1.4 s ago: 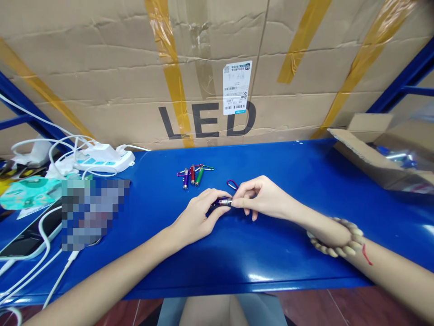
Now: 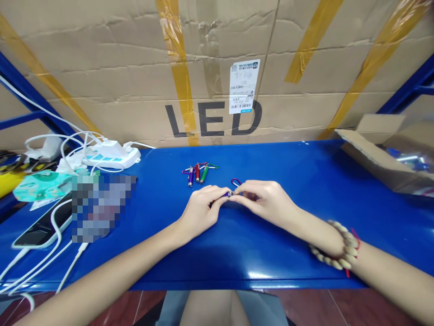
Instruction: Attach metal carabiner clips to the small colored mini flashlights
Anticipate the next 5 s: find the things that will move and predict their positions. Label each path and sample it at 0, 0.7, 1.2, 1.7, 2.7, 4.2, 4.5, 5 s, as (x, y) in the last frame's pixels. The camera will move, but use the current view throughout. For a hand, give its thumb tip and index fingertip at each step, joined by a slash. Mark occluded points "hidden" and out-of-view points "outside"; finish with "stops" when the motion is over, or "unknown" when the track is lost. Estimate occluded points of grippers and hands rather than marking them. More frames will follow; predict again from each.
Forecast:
purple mini flashlight: (223, 196) (226, 201) (225, 204) (224, 206) (221, 194) (223, 204) (223, 202) (223, 198)
left hand: (227, 195)/(235, 197) (230, 200)/(237, 203) (231, 205)/(235, 205) (231, 207)/(232, 210) (227, 195)/(233, 195) (230, 205)/(232, 209) (230, 203)/(234, 206) (230, 198)/(236, 199)
right hand: (230, 197)/(235, 200) (236, 201)/(237, 203) (237, 203)/(237, 207) (228, 208)/(236, 211) (235, 198)/(234, 193) (226, 207)/(235, 210) (225, 203)/(236, 209) (238, 198)/(234, 197)

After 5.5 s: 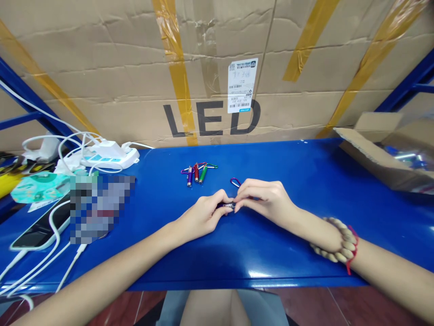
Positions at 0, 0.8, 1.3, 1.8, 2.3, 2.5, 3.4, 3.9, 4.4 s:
purple mini flashlight: (225, 206) (222, 201) (219, 194) (222, 201) (224, 199) (225, 203) (225, 202) (224, 206) (223, 200)
left hand: (229, 206)/(229, 210) (229, 202)/(235, 202) (225, 196)/(229, 194) (231, 201)/(234, 204) (228, 200)/(234, 204) (227, 203)/(235, 202) (226, 202)/(233, 205) (227, 205)/(229, 209) (229, 202)/(234, 199)
right hand: (235, 202)/(236, 206) (225, 205)/(234, 209) (229, 200)/(231, 193) (233, 201)/(233, 201) (229, 200)/(235, 200) (226, 204)/(233, 205) (233, 203)/(233, 204) (226, 208)/(232, 208) (227, 205)/(232, 204)

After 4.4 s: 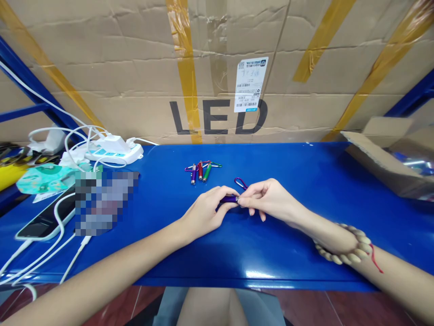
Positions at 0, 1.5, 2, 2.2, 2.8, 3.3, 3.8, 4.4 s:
purple mini flashlight: (229, 199) (230, 200) (223, 193) (212, 183) (205, 183) (202, 186) (198, 179) (202, 183)
purple carabiner clip: (241, 184) (241, 184) (241, 183) (240, 183) (240, 182) (222, 183) (219, 185) (216, 187)
left hand: (235, 202)/(240, 199) (234, 201)/(236, 203) (225, 192)/(229, 192) (215, 184)/(220, 183) (214, 183)/(215, 184) (208, 170)/(208, 179) (215, 182)/(203, 182) (213, 185)/(202, 187)
right hand: (233, 204)/(237, 204) (231, 199)/(245, 212) (219, 194)/(233, 202) (215, 185)/(226, 192) (236, 188)/(239, 182) (222, 187)/(220, 184) (216, 192)/(215, 190) (213, 196)/(216, 194)

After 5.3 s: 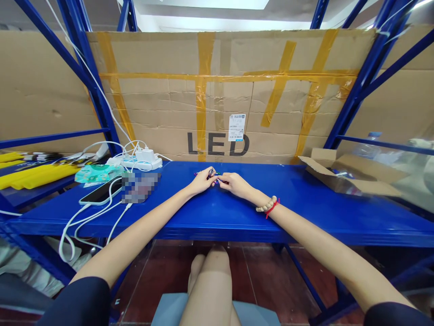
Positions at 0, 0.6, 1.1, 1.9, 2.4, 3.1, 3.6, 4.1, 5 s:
purple mini flashlight: (211, 174) (214, 176) (213, 175) (192, 167) (194, 170) (198, 171) hidden hidden hidden
purple carabiner clip: (218, 179) (219, 171) (218, 170) hidden hidden hidden hidden hidden hidden
left hand: (219, 176)/(212, 176) (221, 175)/(218, 183) (218, 172)/(216, 180) (194, 164)/(196, 168) (196, 173)/(195, 169) (202, 173)/(203, 167) (213, 186)/(212, 175) (213, 184)/(207, 170) (199, 178)/(203, 166)
right hand: (218, 182)/(221, 187) (220, 172)/(217, 172) (220, 173)/(218, 175) (222, 173)/(219, 168) (210, 172)/(210, 169) (211, 178)/(208, 174) (218, 177)/(213, 172) (215, 175)/(211, 172) (204, 179)/(200, 171)

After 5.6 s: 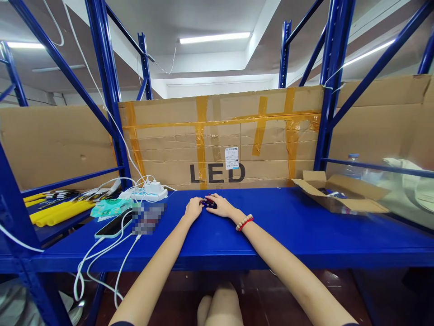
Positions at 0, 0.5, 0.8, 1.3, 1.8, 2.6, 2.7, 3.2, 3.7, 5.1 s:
bunch of colored mini flashlights with clips: (208, 204) (207, 201) (212, 203) (212, 200) (219, 199) (260, 199) (261, 200) (258, 202) (252, 199) (251, 199)
left hand: (202, 205)/(206, 202) (203, 205)/(206, 200) (207, 208)/(216, 204) (205, 202)/(210, 199) (205, 203)/(209, 200) (203, 202)/(207, 199) (202, 201)/(207, 199) (203, 203)/(207, 201) (203, 203)/(207, 202) (204, 204)/(208, 204)
right hand: (207, 209)/(205, 197) (207, 208)/(204, 203) (209, 209)/(210, 195) (211, 204)/(209, 200) (219, 203)/(218, 203) (247, 198)/(252, 197) (248, 199)/(253, 197) (242, 198)/(253, 197) (250, 197)/(248, 196) (253, 192)/(249, 198)

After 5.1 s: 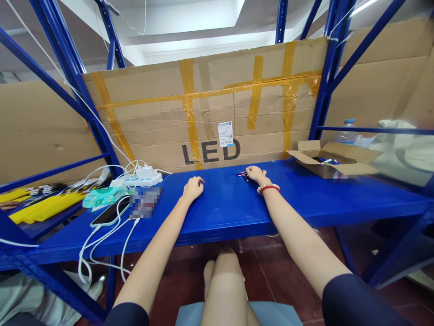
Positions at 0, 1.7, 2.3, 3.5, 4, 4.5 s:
right hand: (248, 167)/(245, 173) (251, 170)/(249, 170) (242, 173)/(240, 172) (253, 172)/(259, 171) (239, 176)/(243, 171) (245, 173)/(241, 173)

